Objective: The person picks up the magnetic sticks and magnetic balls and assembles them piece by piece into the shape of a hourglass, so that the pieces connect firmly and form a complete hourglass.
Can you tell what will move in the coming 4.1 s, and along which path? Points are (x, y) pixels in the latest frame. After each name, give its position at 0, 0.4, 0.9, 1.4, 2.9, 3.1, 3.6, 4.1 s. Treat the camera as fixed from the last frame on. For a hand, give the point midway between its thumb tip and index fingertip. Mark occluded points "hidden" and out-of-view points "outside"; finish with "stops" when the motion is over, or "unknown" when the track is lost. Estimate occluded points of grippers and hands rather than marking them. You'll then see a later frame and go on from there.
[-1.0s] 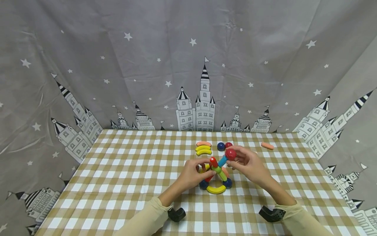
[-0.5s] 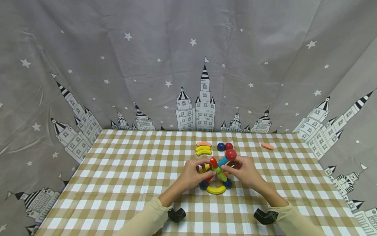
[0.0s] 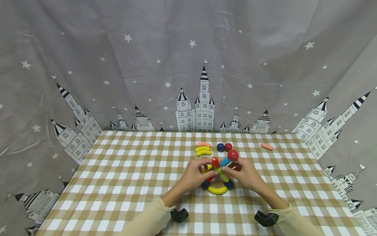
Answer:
multicolored magnetic hourglass assembly: (219, 174) (220, 174) (224, 175) (229, 176) stops
left hand: (210, 167) (211, 167) (216, 168) (222, 169) (216, 146) (215, 146) (216, 146) (212, 145)
right hand: (215, 167) (215, 167) (219, 167) (225, 166) (225, 167) (224, 166) stops

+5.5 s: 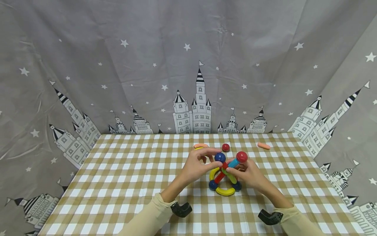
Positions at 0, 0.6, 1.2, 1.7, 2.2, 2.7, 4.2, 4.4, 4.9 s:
yellow curved magnetic stick: (197, 154) (197, 154) (197, 154) (197, 154) (202, 153) (203, 154) (210, 148) (213, 143) (219, 142)
left hand: (214, 157) (214, 158) (215, 159) (198, 145) (194, 151) (197, 153) (205, 146) (208, 142) (214, 140)

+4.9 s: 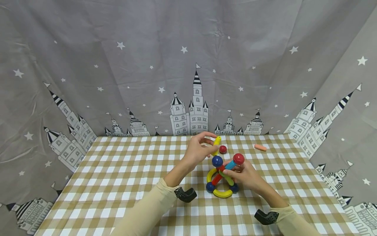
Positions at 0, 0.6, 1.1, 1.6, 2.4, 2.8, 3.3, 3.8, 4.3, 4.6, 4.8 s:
yellow curved magnetic stick: (216, 144) (219, 148) (219, 148) (220, 148) (223, 152) (223, 152) (221, 152) (217, 152) (216, 153) stops
left hand: (211, 142) (212, 146) (212, 146) (213, 147) (215, 150) (214, 151) (212, 150) (207, 150) (206, 152) stops
right hand: (216, 167) (216, 167) (216, 167) (217, 164) (217, 164) (216, 163) (217, 164) (222, 164) (239, 153) (246, 148) (249, 146)

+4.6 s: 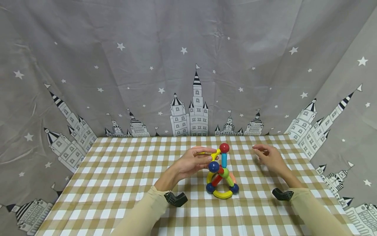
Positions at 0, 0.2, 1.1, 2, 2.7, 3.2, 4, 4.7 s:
yellow curved magnetic stick: (215, 154) (214, 154) (210, 157) stops
peach straight magnetic stick: (259, 148) (260, 148) (259, 149) (236, 161) (229, 166) stops
left hand: (207, 154) (206, 154) (203, 158) stops
right hand: (246, 149) (249, 147) (247, 148) (227, 162) (222, 165) (222, 164) (218, 147) (216, 151)

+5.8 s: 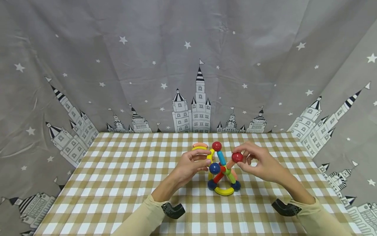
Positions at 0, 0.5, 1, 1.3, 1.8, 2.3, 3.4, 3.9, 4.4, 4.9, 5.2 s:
multicolored magnetic hourglass assembly: (224, 170) (224, 171) (224, 170) (224, 171) (224, 170) (223, 171) (200, 171) (194, 168) (190, 166) stops
blue magnetic ball: (214, 168) (214, 168) (215, 168) (214, 169) (215, 169) (214, 169) (188, 169) (181, 166) (177, 164) stops
yellow curved magnetic stick: (210, 155) (210, 155) (211, 155) (210, 155) (210, 155) (210, 155) (185, 156) (178, 154) (175, 152) stops
peach straight magnetic stick: (231, 164) (231, 164) (231, 164) (231, 164) (231, 164) (230, 164) (205, 164) (199, 161) (195, 159) (194, 158) (192, 156)
red magnetic ball: (237, 157) (237, 157) (237, 157) (237, 157) (237, 157) (236, 157) (209, 156) (202, 154) (198, 151) (198, 150) (194, 148)
left hand: (204, 157) (204, 156) (203, 156) (204, 156) (204, 156) (203, 156) (178, 157) (172, 155) (168, 153) stops
right hand: (229, 158) (228, 158) (227, 159) (223, 165) (221, 167) (220, 169) (196, 168) (190, 165) (187, 162) (186, 160) (183, 156)

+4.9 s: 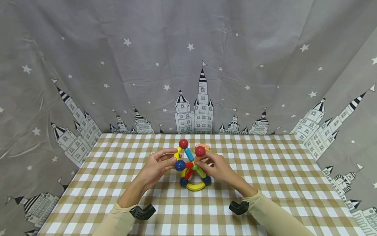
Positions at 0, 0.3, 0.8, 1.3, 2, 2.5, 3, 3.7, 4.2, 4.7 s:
peach curved magnetic stick: (203, 146) (203, 146) (203, 146) (203, 146) (203, 146) (203, 145) (204, 146) (217, 148) stops
right hand: (189, 161) (186, 157) (187, 159) (192, 161) (199, 144) (194, 144) (196, 144) (208, 147) stops

